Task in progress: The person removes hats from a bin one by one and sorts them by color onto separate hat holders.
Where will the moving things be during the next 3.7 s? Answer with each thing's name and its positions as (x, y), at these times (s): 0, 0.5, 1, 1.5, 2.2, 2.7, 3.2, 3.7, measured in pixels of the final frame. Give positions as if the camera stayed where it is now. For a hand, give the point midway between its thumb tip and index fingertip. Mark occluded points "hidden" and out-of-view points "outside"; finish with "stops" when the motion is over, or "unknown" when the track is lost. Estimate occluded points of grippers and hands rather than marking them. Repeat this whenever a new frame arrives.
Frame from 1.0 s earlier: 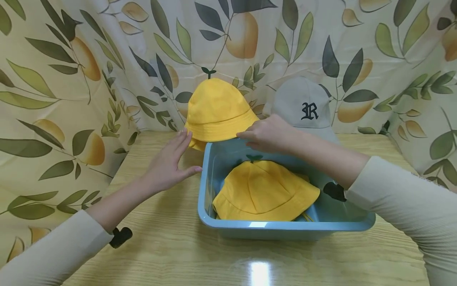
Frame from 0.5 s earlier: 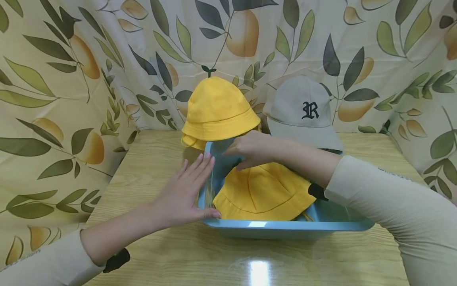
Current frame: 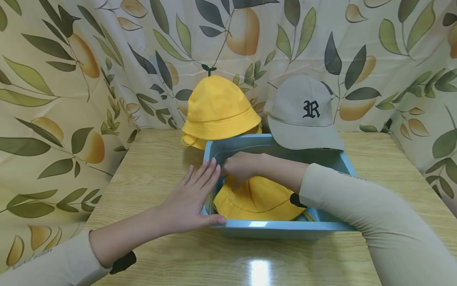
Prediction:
yellow bucket hat: (261, 198) (263, 199) (276, 196) (273, 185) (235, 153) (224, 132) (217, 131) hidden
right hand: (236, 184) (247, 187) (261, 182) (268, 158) (261, 108) (257, 102) (285, 127) unknown

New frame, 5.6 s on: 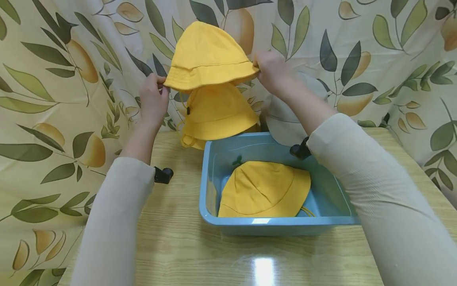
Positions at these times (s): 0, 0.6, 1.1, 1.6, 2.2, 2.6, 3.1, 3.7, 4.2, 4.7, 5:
yellow bucket hat: (208, 57) (215, 96) (218, 107) stops
left hand: (174, 82) (187, 116) (194, 129) (196, 127) (206, 139) (217, 156) (226, 178) (232, 189) stops
right hand: (266, 68) (260, 104) (258, 118) (260, 124) (254, 134) (238, 142) (235, 161) (237, 182) (251, 182) (260, 176) (269, 166)

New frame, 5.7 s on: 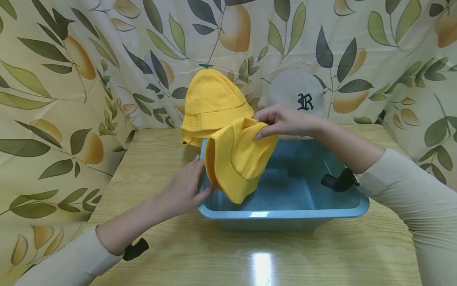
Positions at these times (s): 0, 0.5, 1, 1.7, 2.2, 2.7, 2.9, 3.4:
yellow bucket hat: (240, 157) (229, 138) (222, 138) (218, 130) (205, 97) (170, 54) (153, 42) hidden
left hand: (225, 172) (211, 132) (190, 106) (157, 117) (147, 109) (118, 85) (103, 76) unknown
right hand: (263, 137) (249, 93) (245, 102) (287, 104) (276, 74) (249, 55) (234, 46) unknown

